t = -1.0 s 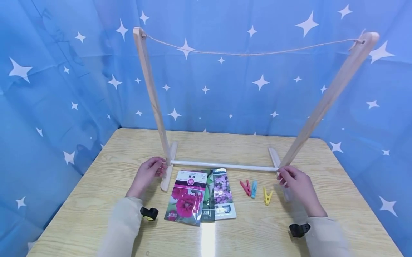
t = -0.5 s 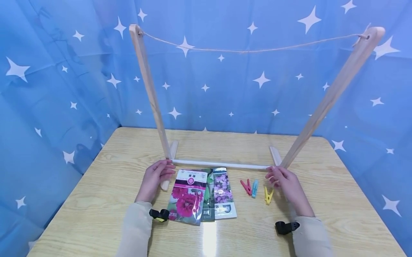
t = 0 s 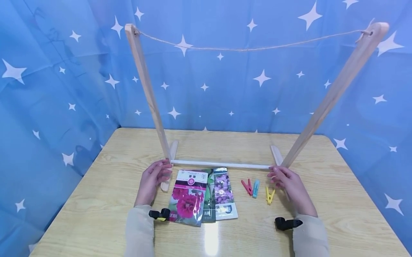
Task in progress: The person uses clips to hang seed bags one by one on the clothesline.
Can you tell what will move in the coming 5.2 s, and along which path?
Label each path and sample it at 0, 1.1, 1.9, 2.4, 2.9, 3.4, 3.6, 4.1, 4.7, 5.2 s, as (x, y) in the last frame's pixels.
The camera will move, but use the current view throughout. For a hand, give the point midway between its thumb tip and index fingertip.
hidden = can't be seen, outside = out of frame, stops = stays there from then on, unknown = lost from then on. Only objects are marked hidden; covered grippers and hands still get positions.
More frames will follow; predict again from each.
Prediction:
pink flower seed packet: (188, 197) (188, 197) (189, 200) (192, 202) (195, 203) (202, 205) (201, 205) (199, 205) (198, 201) (204, 193)
left hand: (169, 163) (187, 169) (193, 178) (192, 181) (192, 182) (190, 183) (191, 182) (193, 179) (191, 177) (190, 174)
right hand: (278, 169) (265, 180) (261, 182) stops

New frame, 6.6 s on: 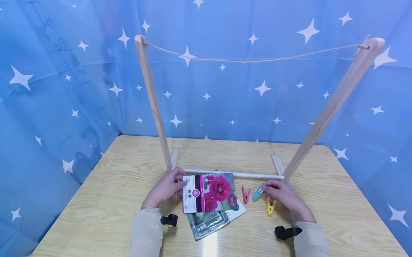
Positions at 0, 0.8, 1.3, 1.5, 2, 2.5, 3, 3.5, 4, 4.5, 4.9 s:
pink flower seed packet: (209, 192) (210, 191) (214, 173) (213, 166) (210, 147) (205, 135) (201, 124) (192, 120) (192, 115) (187, 107) (185, 103)
blue clothespin: (258, 193) (270, 179) (272, 172) (272, 170) (271, 158) (275, 146) (268, 133) (264, 116) (253, 102) (242, 93) (235, 87)
left hand: (191, 180) (193, 176) (193, 171) (192, 169) (188, 159) (182, 152) (181, 145) (172, 141) (171, 137) (169, 132) (168, 131)
right hand: (268, 187) (281, 176) (283, 171) (283, 170) (284, 160) (288, 147) (282, 132) (278, 115) (266, 100) (253, 91) (247, 83)

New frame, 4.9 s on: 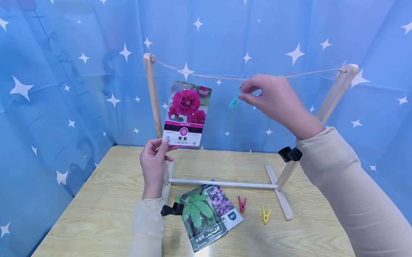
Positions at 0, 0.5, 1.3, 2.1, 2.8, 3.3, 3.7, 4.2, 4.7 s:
blue clothespin: (235, 101) (227, 92) (222, 71) (211, 70) (201, 74) (197, 78) (196, 81) (197, 79) (193, 83)
right hand: (245, 97) (237, 93) (236, 69) (223, 64) (212, 68) (207, 71) (205, 72) (206, 68) (220, 74)

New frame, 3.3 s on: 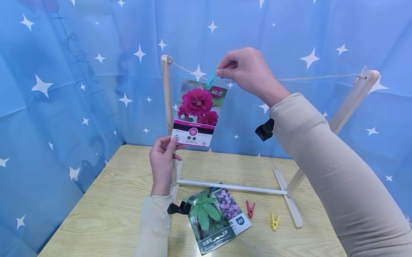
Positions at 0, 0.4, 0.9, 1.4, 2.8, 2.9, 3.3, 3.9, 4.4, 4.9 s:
pink flower seed packet: (198, 114) (200, 114) (201, 117) (199, 122) (204, 118) stops
left hand: (180, 138) (180, 138) (183, 139) (183, 141) (195, 162) (197, 164) (202, 166) (206, 168) stops
right hand: (223, 73) (221, 74) (222, 70) (236, 77) (292, 155) (288, 162) (277, 181) (270, 190) (268, 194) (272, 197)

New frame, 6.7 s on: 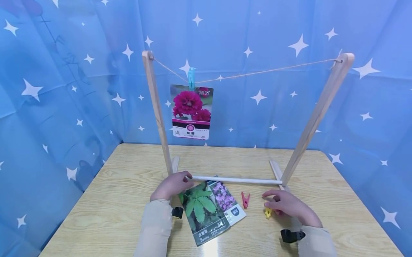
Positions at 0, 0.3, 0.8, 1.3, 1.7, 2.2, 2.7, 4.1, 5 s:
green leaf seed packet: (203, 212) (203, 212) (203, 212) (203, 212) (203, 212) (207, 214) (209, 217) (207, 225) (209, 225)
purple flower seed packet: (224, 199) (224, 199) (224, 199) (224, 199) (224, 199) (229, 204) (230, 205) (230, 214) (230, 211)
yellow clothespin: (268, 211) (267, 206) stops
left hand: (198, 182) (199, 183) (200, 184) (201, 184) (204, 185) (210, 189) (209, 190) (215, 197) (213, 196)

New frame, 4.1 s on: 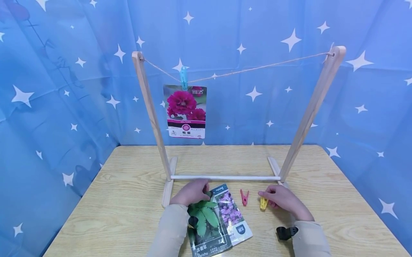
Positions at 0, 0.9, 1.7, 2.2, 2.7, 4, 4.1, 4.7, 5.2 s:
green leaf seed packet: (207, 224) (208, 224) (207, 224) (207, 225) (209, 226) (222, 207) (222, 204) (228, 193) (229, 191)
purple flower seed packet: (229, 213) (228, 210) (226, 207) (225, 222) stops
yellow clothespin: (263, 203) (263, 202) (261, 198) (260, 198) (260, 197) (258, 188) (258, 187) (263, 177) (267, 173)
left hand: (214, 196) (211, 195) (207, 195) (207, 195) (208, 196) (209, 185) (208, 185) (208, 181) (209, 179)
right hand: (268, 196) (268, 195) (270, 194) (270, 195) (270, 194) (268, 191) (268, 190) (274, 180) (278, 176)

